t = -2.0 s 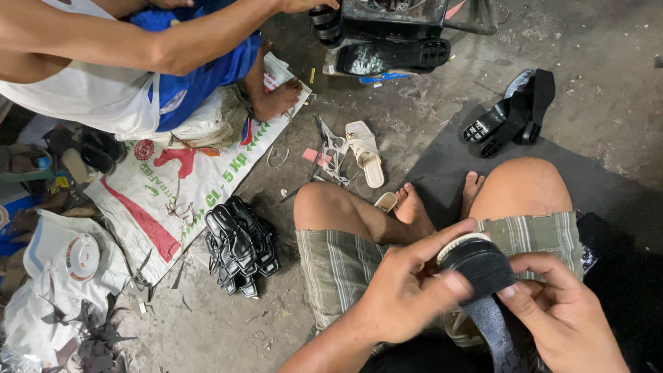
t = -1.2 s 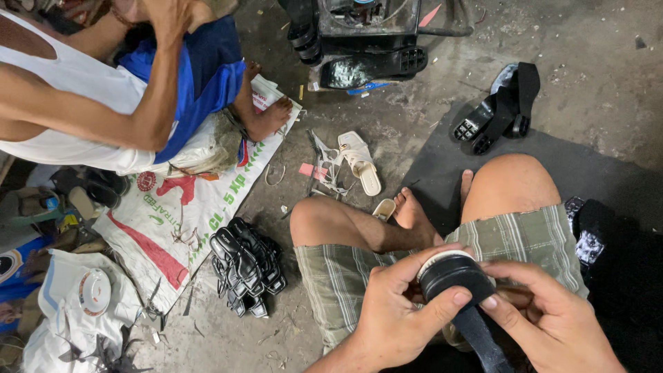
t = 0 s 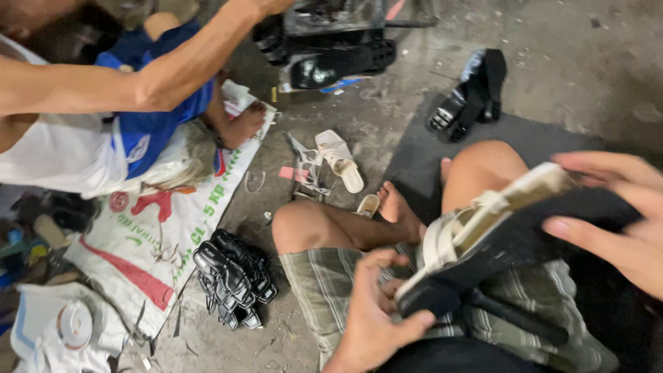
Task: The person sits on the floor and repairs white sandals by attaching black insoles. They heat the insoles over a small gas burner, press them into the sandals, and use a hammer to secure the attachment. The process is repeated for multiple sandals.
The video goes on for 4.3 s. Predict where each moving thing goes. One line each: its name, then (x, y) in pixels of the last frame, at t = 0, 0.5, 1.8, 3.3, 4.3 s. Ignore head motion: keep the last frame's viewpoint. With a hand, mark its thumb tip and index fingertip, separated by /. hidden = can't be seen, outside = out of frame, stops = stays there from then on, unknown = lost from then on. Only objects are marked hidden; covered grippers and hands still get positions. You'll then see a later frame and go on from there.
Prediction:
white strappy sandal with black sole: (502, 238) (485, 268) (494, 297) (435, 298) (416, 260)
left hand: (428, 318)/(391, 254) (489, 315)/(477, 275) (456, 298)/(475, 275) (457, 309)/(430, 278) (337, 244)/(327, 232)
right hand: (564, 230)/(567, 196) (507, 250)/(513, 218) (540, 296)/(527, 277) (479, 291)/(491, 276) (473, 273)/(464, 238)

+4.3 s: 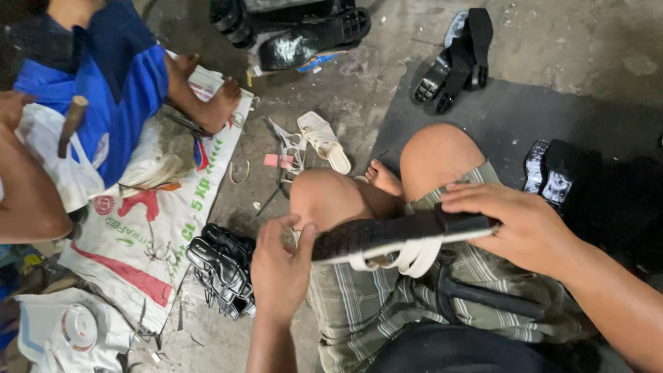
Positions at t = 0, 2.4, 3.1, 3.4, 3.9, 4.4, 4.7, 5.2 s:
white strappy sandal with black sole: (404, 240) (457, 236) (468, 262) (448, 257) (428, 240) (441, 234) (443, 231) (440, 228)
left hand: (320, 235)/(309, 223) (438, 308)/(417, 276) outside/(431, 324) (429, 342)/(392, 296) (424, 275)/(383, 247) (405, 286)/(399, 271) (402, 312)/(401, 275) (402, 309)/(400, 276)
right hand: (464, 246)/(451, 211) (488, 289)/(473, 238) (483, 359)/(461, 319) (472, 301)/(460, 262) (422, 262)/(416, 244) (435, 282)/(434, 265) stops

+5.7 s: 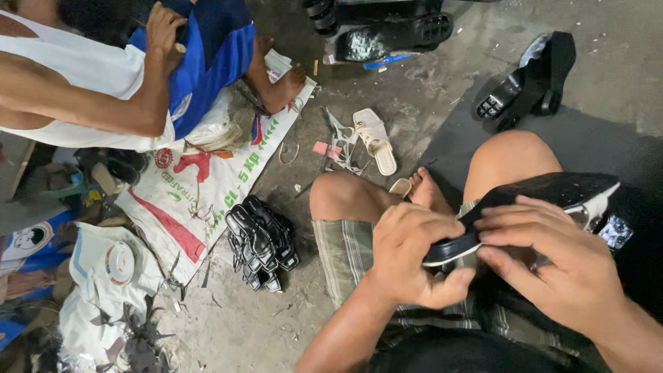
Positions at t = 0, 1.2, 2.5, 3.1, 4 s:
white strappy sandal with black sole: (508, 203) (475, 252) (428, 292) (434, 293) (436, 287)
black-handled hammer: hidden hidden hidden (583, 347) (537, 353)
left hand: (457, 253)/(450, 223) (420, 220)/(430, 201) (439, 270)/(413, 191) (434, 338)/(431, 222) (439, 346)/(436, 227)
right hand: (490, 260)/(496, 238) (521, 265)/(515, 248) (503, 326)/(468, 284) (524, 336)/(524, 310) (489, 358)/(484, 345)

